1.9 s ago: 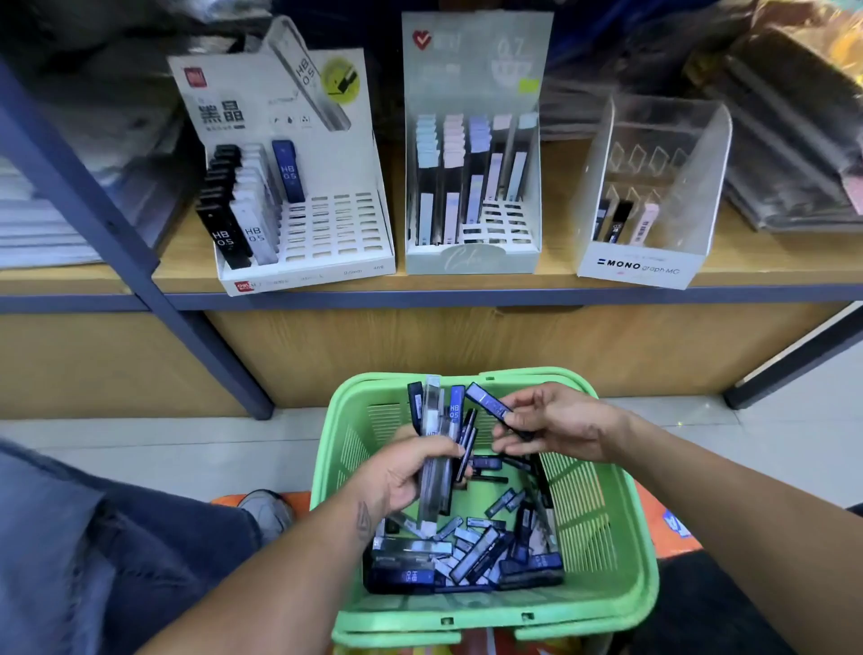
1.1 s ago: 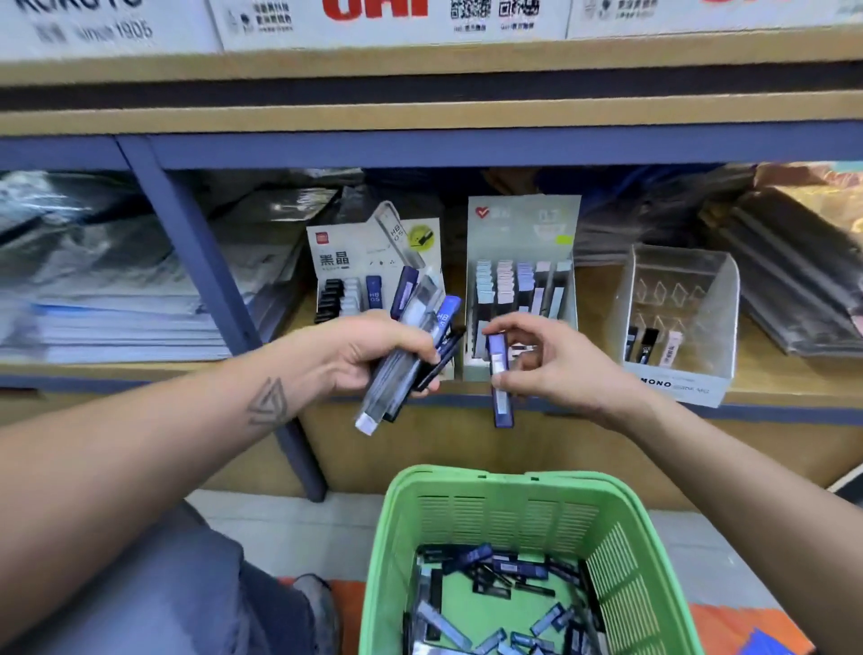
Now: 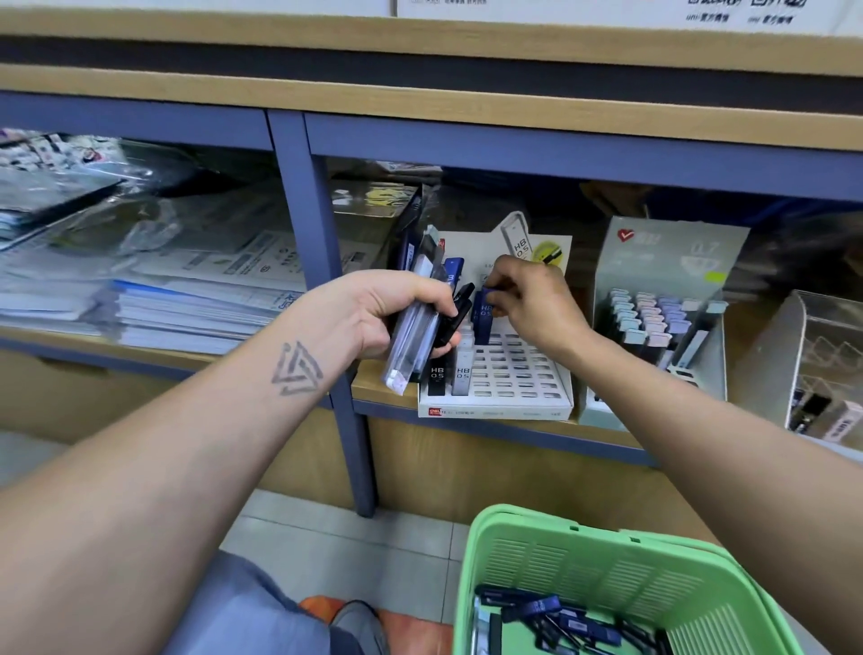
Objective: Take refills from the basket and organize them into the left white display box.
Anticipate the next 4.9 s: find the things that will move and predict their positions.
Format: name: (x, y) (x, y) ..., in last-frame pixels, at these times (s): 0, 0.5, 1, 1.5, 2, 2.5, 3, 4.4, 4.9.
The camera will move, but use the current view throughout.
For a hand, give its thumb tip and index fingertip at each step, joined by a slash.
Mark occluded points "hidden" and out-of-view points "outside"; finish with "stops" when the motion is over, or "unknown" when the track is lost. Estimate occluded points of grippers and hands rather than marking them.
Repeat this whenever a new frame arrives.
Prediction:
bunch of assorted lead refill cases: (419, 313) (422, 311) (488, 311) (697, 344) (785, 385) (773, 351) (761, 359) (764, 379) (766, 379)
small black MONO refill tube: hidden hidden (536, 310) (758, 356) outside outside (842, 418) outside (843, 419)
blue lead refill case: (452, 275) (456, 274) (525, 272) (750, 308) (838, 352) (823, 313) (816, 323) (815, 339) (822, 343)
left hand: (452, 324)/(453, 318) (454, 322)/(455, 315) (522, 323)/(524, 321) (749, 363)/(748, 359) (822, 414)/(829, 397) (808, 377)/(810, 361) (803, 389)/(797, 368) (803, 405)/(807, 390) (808, 407)/(814, 393)
right hand: (492, 294)/(491, 293) (495, 301)/(483, 299) (553, 276)/(549, 286) (767, 322)/(761, 320) outside outside (845, 414)/(840, 405) outside (854, 409)/(837, 403)

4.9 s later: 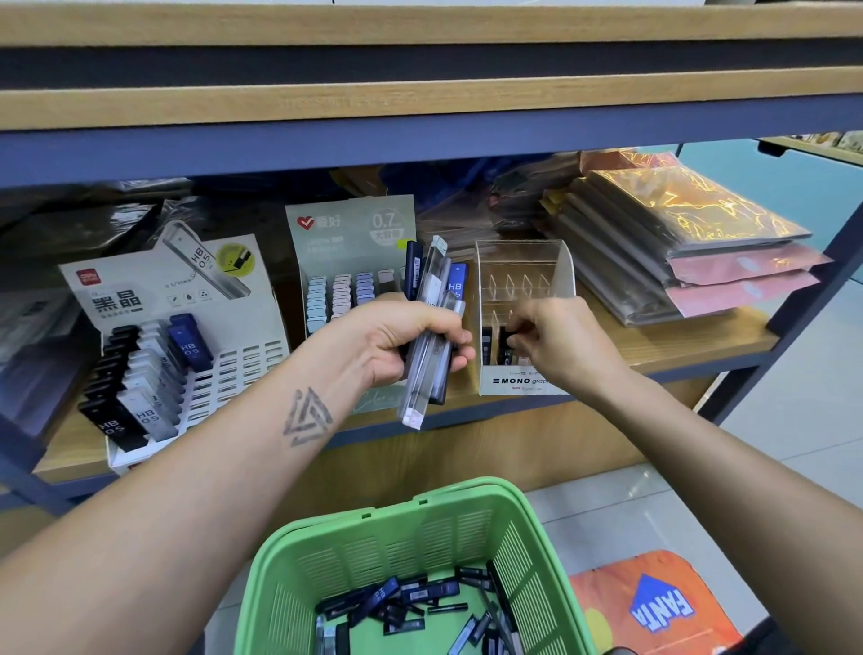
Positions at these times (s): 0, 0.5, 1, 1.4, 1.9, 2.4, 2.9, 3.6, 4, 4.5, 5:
bunch of assorted lead refill cases: (426, 332) (424, 338) (414, 335) (365, 329) (370, 317) (399, 325) (419, 328) (424, 326) (426, 329) (426, 333) (437, 350)
small black MONO refill tube: hidden hidden hidden hidden (440, 301) (478, 304) (479, 319) (497, 314) (515, 346) (514, 346) hidden
blue lead refill case: (456, 288) (465, 297) (475, 302) (427, 294) (422, 280) (448, 282) (452, 279) (453, 279) (457, 280) (463, 293) (495, 335)
left hand: (462, 346)/(461, 333) (459, 351)/(472, 334) (450, 346)/(465, 331) (404, 340)/(424, 324) (412, 323)/(425, 309) (439, 327)/(445, 314) (452, 328)/(445, 314) (457, 329)/(454, 318) (458, 333)/(454, 320) (460, 343)/(459, 326) (477, 374)/(490, 348)
right hand: (519, 332)/(509, 330) (499, 298)/(489, 289) (489, 279)/(488, 272) (436, 274)/(439, 260) (449, 301)/(444, 273) (492, 310)/(487, 286) (496, 326)/(489, 311) (520, 302)/(516, 285) (523, 327)/(511, 318) (525, 337)/(507, 324) (483, 304)/(471, 301)

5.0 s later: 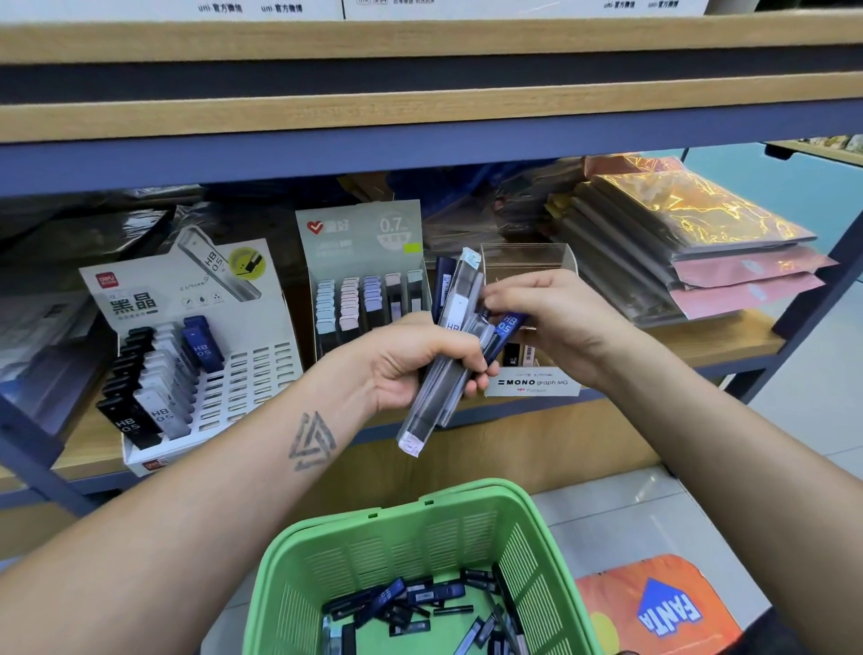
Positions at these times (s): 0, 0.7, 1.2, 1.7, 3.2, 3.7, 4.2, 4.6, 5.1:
bunch of assorted lead refill cases: (444, 351) (422, 332) (411, 315) (410, 318) (424, 348) (422, 343) (423, 342) (420, 341) (410, 339)
small black MONO refill tube: hidden (532, 296) (497, 309) (495, 317) hidden hidden hidden hidden hidden
small black MONO refill tube: hidden hidden hidden hidden hidden hidden (472, 333) (466, 328) (479, 315)
blue lead refill case: (500, 336) (485, 301) (461, 270) (461, 274) (493, 321) (483, 311) (486, 314) (480, 297) (483, 307)
left hand: (483, 374)/(496, 349) (460, 346)/(472, 328) (449, 314)/(456, 301) (449, 318)/(455, 304) (465, 369)/(482, 347) (459, 351)/(478, 334) (464, 352)/(482, 338) (460, 347)/(471, 331) (455, 356)/(484, 337)
right hand: (489, 306)/(477, 303) (523, 276)/(524, 273) (510, 323)/(502, 301) (515, 319)/(505, 299) (489, 309)/(474, 297) (491, 305)/(476, 296) (490, 332)/(470, 319) (471, 331)/(465, 321) (501, 280)/(481, 272)

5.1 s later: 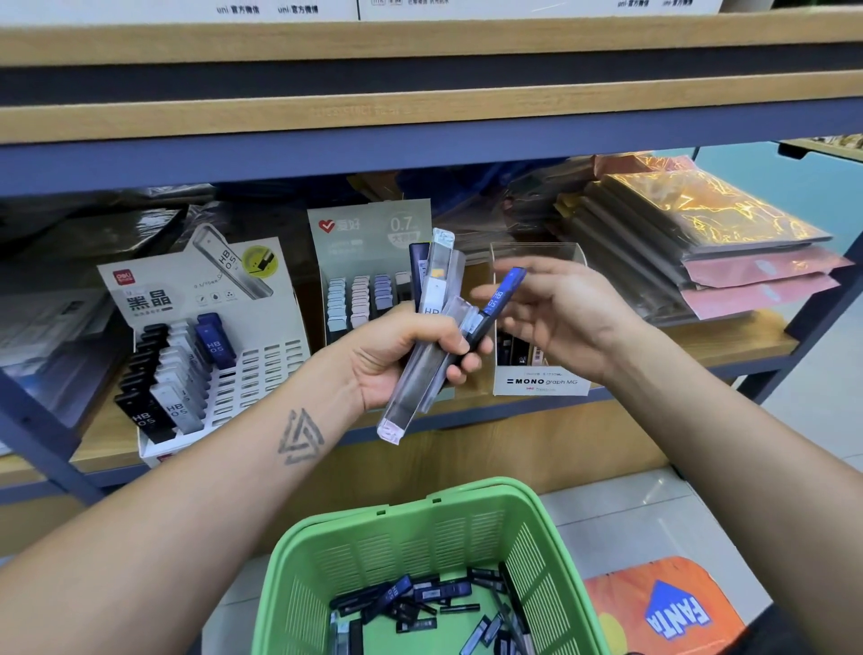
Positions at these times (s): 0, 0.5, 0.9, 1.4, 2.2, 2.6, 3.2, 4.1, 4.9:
bunch of assorted lead refill cases: (422, 336) (424, 337) (404, 314) (409, 308) (412, 310) (415, 307) (410, 305) stops
small black MONO refill tube: (490, 313) (501, 301) (511, 291) (494, 312) (518, 327) (533, 282) (522, 300) stops
blue lead refill case: (495, 305) (505, 311) (468, 275) stops
left hand: (467, 353)/(496, 334) (469, 357)/(513, 324) (443, 324)/(468, 302) (450, 315)/(461, 294) (452, 318)/(467, 300) (455, 315)/(467, 300) (453, 316)/(464, 299) stops
right hand: (513, 278)/(492, 270) (484, 312)/(473, 315) (510, 292)/(503, 279) (520, 329)/(508, 309) (542, 313)/(528, 298) (548, 265)/(542, 248) (533, 281)/(526, 273) (508, 328)/(510, 330) (505, 328)/(500, 330)

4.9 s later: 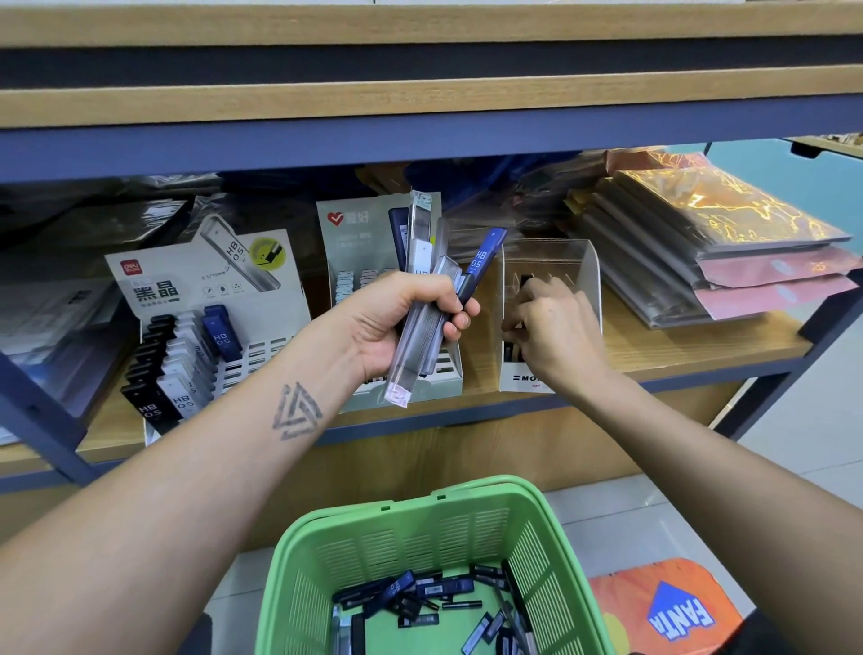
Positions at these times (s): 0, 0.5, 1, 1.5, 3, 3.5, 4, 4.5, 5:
bunch of assorted lead refill cases: (415, 300) (406, 314) (312, 329) (102, 336) (67, 331) (75, 330) (98, 326) (121, 302) (215, 289)
blue lead refill case: (480, 265) (466, 284) (403, 302) (258, 320) (212, 335) (217, 340) (198, 342) (171, 346) hidden
long clear refill case with pink cap: hidden hidden hidden hidden hidden hidden (110, 350) (162, 283) (286, 232)
left hand: (458, 314)/(472, 294) (450, 328)/(467, 310) (348, 351)/(372, 342) (153, 337)/(135, 325) (130, 317)/(120, 320) (131, 315)/(128, 316) (140, 292)/(142, 296) (153, 267)/(153, 276) (261, 261)/(259, 266)
right hand: (514, 325)/(508, 327) (475, 276)/(467, 277) (417, 283)/(416, 258) (261, 304)/(253, 285) (211, 315)/(194, 308) (219, 321)/(199, 310) (113, 330)/(141, 327) (208, 287)/(200, 269) (355, 203)/(358, 209)

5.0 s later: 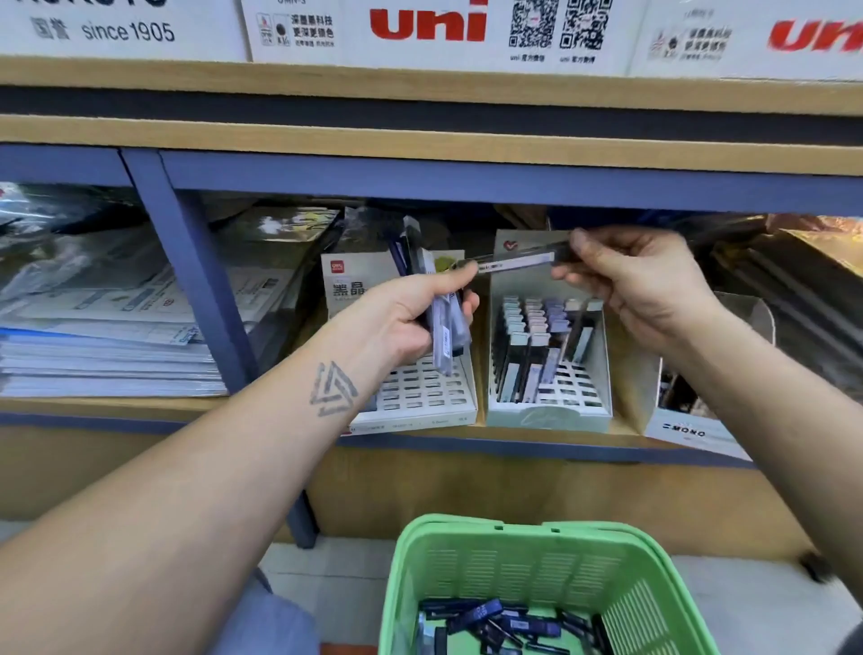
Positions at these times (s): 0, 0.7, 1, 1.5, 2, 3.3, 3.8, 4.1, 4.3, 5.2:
bunch of assorted lead refill cases: (436, 297) (534, 294) (525, 289) (524, 291) (525, 294) (534, 301) (511, 303) (505, 303) (504, 302) (356, 291)
long clear refill case with pink cap: (518, 258) (593, 361) (619, 325) (594, 332) (581, 339) (588, 346) (588, 346) (588, 346) (588, 346) hidden
black HB lead refill case: hidden hidden hidden hidden hidden (582, 308) (563, 305) (553, 304) (549, 305) (428, 328)
left hand: (483, 279)/(474, 283) (573, 292)/(567, 289) (558, 287)/(556, 284) (560, 291)/(556, 287) (563, 293)/(557, 289) (580, 307)/(590, 304) (566, 309)/(572, 312) (560, 325)/(556, 311) (550, 325)/(553, 312) (388, 283)/(383, 277)
right hand: (581, 240)/(574, 245) (614, 331)/(608, 312) (641, 297)/(637, 281) (608, 309)/(614, 303) (603, 313)/(587, 306) (605, 286)/(599, 275) (585, 279)/(575, 266) (571, 278)/(557, 260) (558, 288)/(551, 273) (432, 311)/(431, 294)

